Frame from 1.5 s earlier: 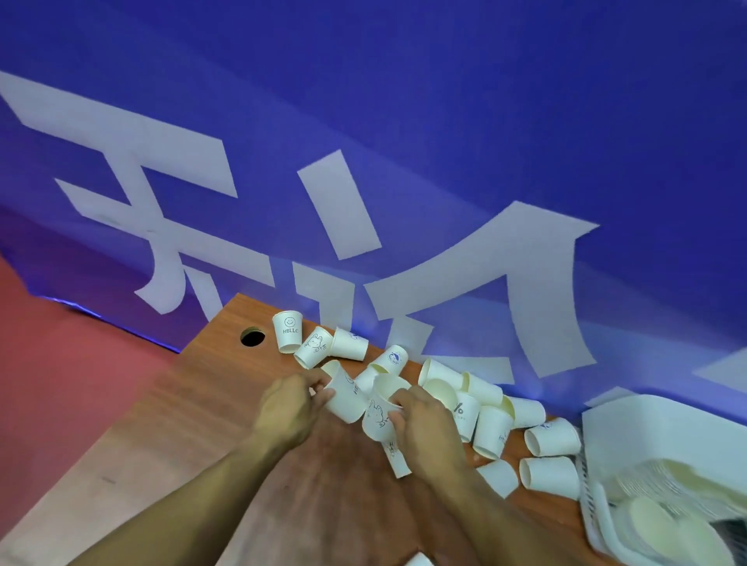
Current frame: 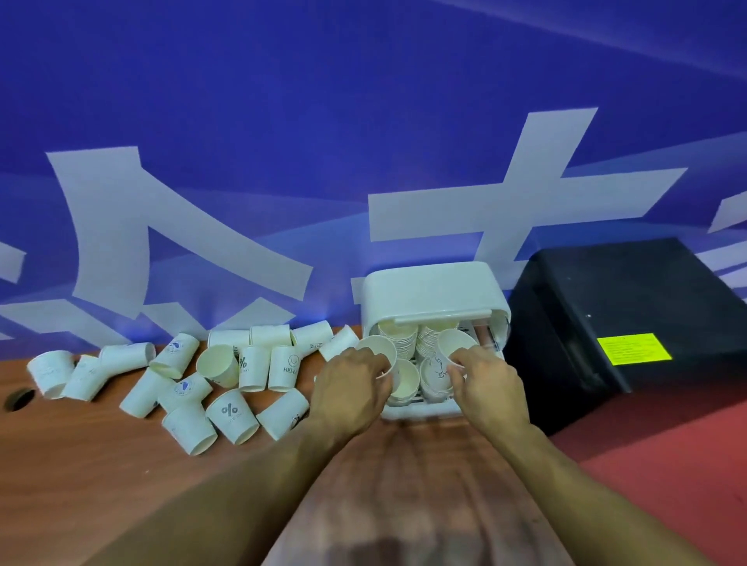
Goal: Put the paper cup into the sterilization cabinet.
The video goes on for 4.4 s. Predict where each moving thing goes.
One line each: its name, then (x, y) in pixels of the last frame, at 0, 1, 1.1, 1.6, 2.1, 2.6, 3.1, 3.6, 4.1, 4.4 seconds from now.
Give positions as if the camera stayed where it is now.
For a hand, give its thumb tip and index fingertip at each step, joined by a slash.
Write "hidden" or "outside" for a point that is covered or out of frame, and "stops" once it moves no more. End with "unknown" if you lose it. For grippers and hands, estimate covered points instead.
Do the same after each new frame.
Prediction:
white paper cup: (377, 356) (404, 359) (406, 362) (399, 374) (396, 378) stops
white paper cup with cartoon drawing: (449, 356) (437, 366) (438, 366) (435, 367) (434, 377) stops
white HELLO smiley paper cup: (51, 372) (51, 372) (51, 372) (51, 372) (51, 372) (51, 372) (51, 372) (48, 371) (49, 383) (2, 386)
white paper cup with cat drawing: (85, 378) (85, 378) (85, 378) (85, 378) (85, 378) (85, 378) (85, 378) (78, 376) (76, 384) (43, 381)
left hand: (394, 371)/(379, 378) (415, 379)/(409, 383) (418, 383)/(412, 388) (411, 395)/(403, 396) (351, 395)/(343, 375) (130, 420)/(122, 407) outside (18, 374)/(11, 363) (22, 383)/(21, 380) outside
right hand: (453, 366)/(452, 362) (432, 385)/(439, 401) (431, 385)/(435, 400) (431, 387)/(432, 395) (371, 384)/(372, 377) (174, 403)/(177, 395) (24, 383)/(32, 375) (44, 382)/(61, 353) (49, 384)/(61, 361) (21, 376)/(24, 368)

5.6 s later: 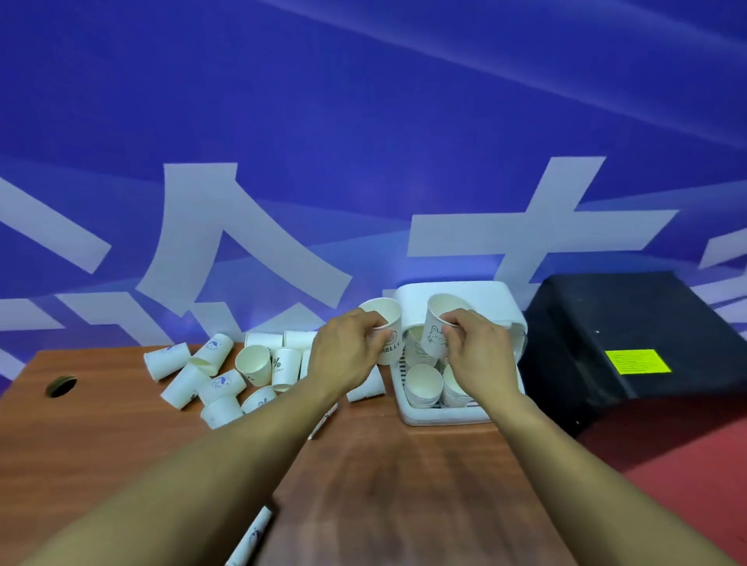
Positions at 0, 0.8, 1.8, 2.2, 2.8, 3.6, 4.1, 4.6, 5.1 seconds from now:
white HELLO smiley paper cup: (384, 328) (427, 364) (425, 377) stops
white paper cup with cat drawing: (442, 324) (468, 364) (459, 379) stops
white paper cup with blue logo: (250, 537) (250, 537) (250, 537) (250, 537) (250, 537) (244, 530) (237, 513) (223, 495) (214, 491)
left hand: (386, 329)/(384, 331) (438, 371)/(436, 373) (433, 388)/(429, 394) (431, 392)/(426, 392) (342, 427)/(325, 398) (219, 536)/(193, 546) (214, 515)/(198, 517) (203, 500)/(198, 494) (197, 495)/(193, 491)
right hand: (449, 327)/(442, 321) (469, 374)/(463, 370) (455, 390)/(455, 400) (454, 391)/(452, 394) (402, 412)/(410, 394) (276, 517)/(281, 494) (266, 493)/(271, 471) (297, 442)/(299, 443) (301, 439)/(305, 440)

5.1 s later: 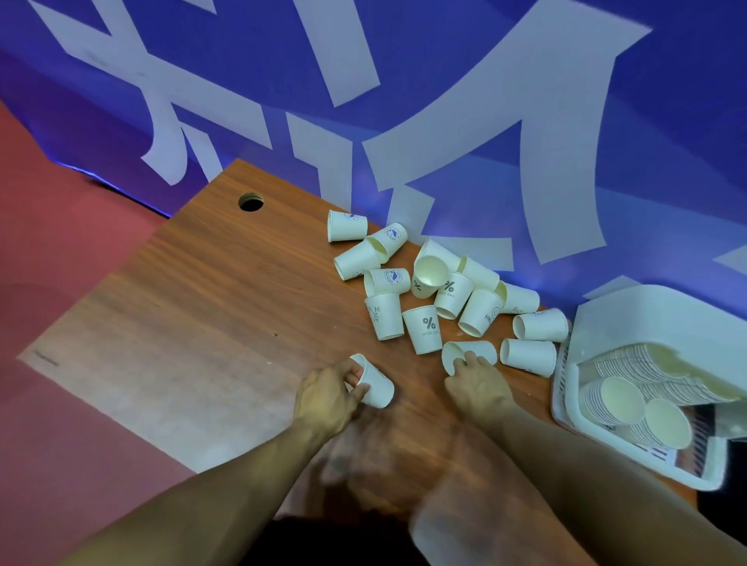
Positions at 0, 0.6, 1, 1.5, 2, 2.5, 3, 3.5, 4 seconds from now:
white paper cup with blue logo: (371, 382) (439, 359) (571, 380) (689, 403) (661, 395) (646, 397) (624, 401) stops
white paper cup with blue logo: (469, 356) (502, 346) (617, 393) (726, 427) (660, 421) (653, 421) (650, 419) (653, 419) (667, 423)
left hand: (364, 381)/(360, 375) (430, 358)/(424, 357) (567, 383)/(558, 378) (685, 418)/(676, 412) (660, 413)/(651, 406) (651, 418)/(638, 415) (641, 420)/(628, 417) (634, 422)/(631, 397) (483, 350)/(476, 336)
right hand: (463, 383)/(460, 383) (502, 396)/(510, 387) (619, 423)/(643, 443) outside (677, 444)/(673, 455) (665, 456)/(675, 468) (654, 451)/(661, 459) (658, 461)/(665, 464) (582, 387)/(586, 372)

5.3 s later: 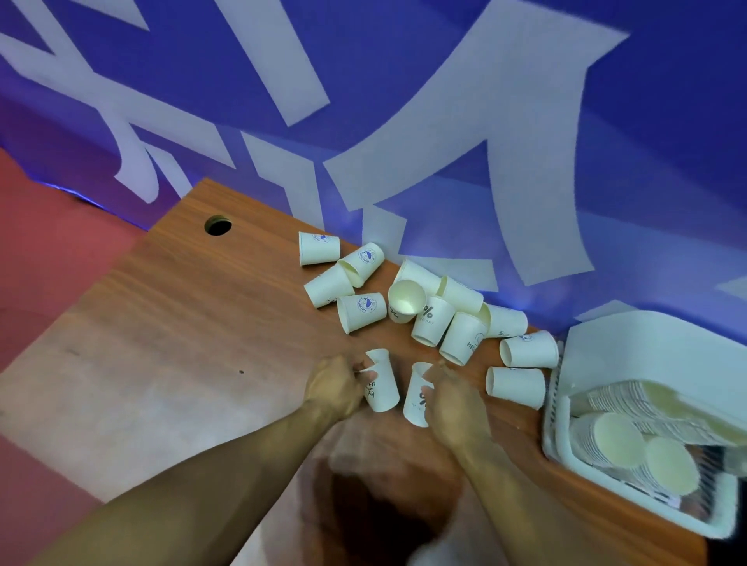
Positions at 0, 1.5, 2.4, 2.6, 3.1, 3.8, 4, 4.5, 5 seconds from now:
white paper cup with small black print: (379, 379) (682, 451) (626, 436) (622, 442) (614, 440) (622, 442) stops
white paper cup with percent sign: (420, 394) (713, 480) (664, 460) (664, 461) (667, 462) (674, 467) stops
left hand: (372, 369)/(370, 369) (688, 483)/(682, 480) (635, 466)/(632, 457) (634, 466)/(627, 456) (615, 461)/(618, 444) (438, 416)/(432, 390) (388, 383)/(384, 361) (397, 325)/(400, 305) (394, 331)/(410, 320)
right hand: (430, 388)/(423, 365) (728, 506)/(722, 496) (652, 476)/(653, 485) (651, 473)/(649, 480) (651, 471)/(646, 474) (547, 429)/(551, 410) (479, 403)/(482, 381) (435, 335)/(446, 310) (424, 329)/(436, 301)

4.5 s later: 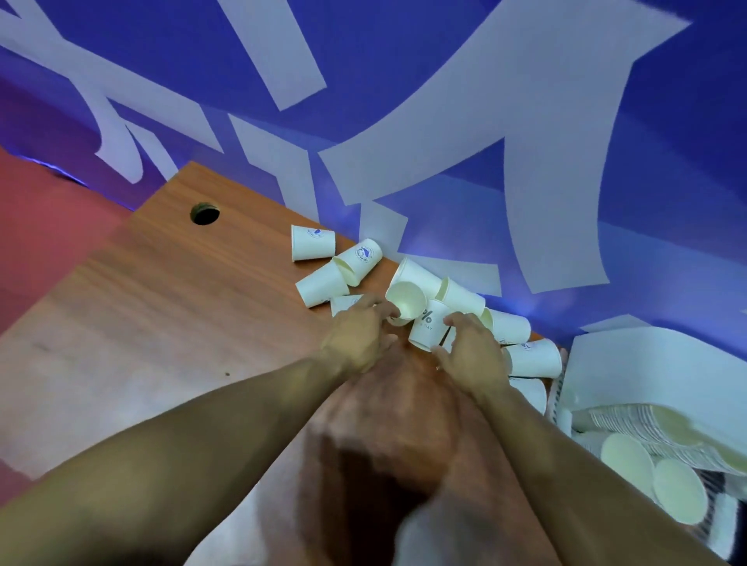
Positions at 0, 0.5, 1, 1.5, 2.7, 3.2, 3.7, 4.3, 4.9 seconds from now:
white paper cup with black print: (405, 302) (409, 312) (415, 321) (548, 395) (675, 471) (649, 469) (627, 465) stops
white paper cup with percent sign: (430, 326) (426, 330) (454, 341) (602, 418) (674, 485) (674, 484) (678, 487) stops
left hand: (394, 333)/(397, 311) (389, 337)/(407, 326) (409, 342)/(418, 334) (552, 436)/(532, 423) (674, 504)/(675, 496) (652, 490)/(640, 482) (614, 475)/(614, 473) (473, 471)/(473, 444) (348, 408)/(346, 388)
right hand: (433, 345)/(446, 317) (422, 336)/(435, 306) (461, 348)/(460, 331) (602, 460)/(605, 455) (674, 513)/(677, 528) (671, 509)/(672, 524) (669, 515)/(682, 540) (606, 511)/(619, 490) (441, 406)/(444, 386)

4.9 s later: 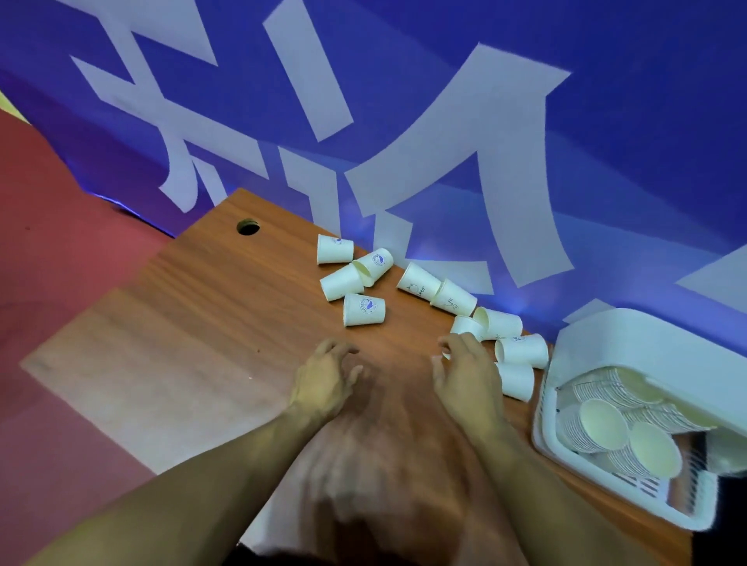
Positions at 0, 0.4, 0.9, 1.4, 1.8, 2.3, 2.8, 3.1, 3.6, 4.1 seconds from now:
white paper cup with blue logo: (364, 309) (364, 309) (371, 312) (430, 316) (566, 355) (657, 421) (642, 417) (633, 418) (621, 428) (613, 429)
white HELLO smiley paper cup: (465, 331) (465, 331) (454, 340) (481, 329) (630, 392) (723, 464) (674, 449) (660, 452) stops
left hand: (359, 364)/(358, 350) (351, 321)/(343, 318) (359, 318)/(353, 311) (423, 317)/(421, 321) (568, 375)/(565, 370) (662, 447)/(661, 442) (645, 443)/(637, 439) (632, 443)/(627, 439) (623, 445)/(613, 446) (611, 446)/(598, 445)
right hand: (434, 358)/(437, 343) (422, 332)/(432, 317) (446, 341)/(463, 319) (478, 334)/(481, 330) (630, 399)/(631, 411) (700, 478)/(713, 495) (657, 467)/(671, 488) (643, 460)/(643, 479) (640, 457)/(635, 463) (637, 458)/(634, 468)

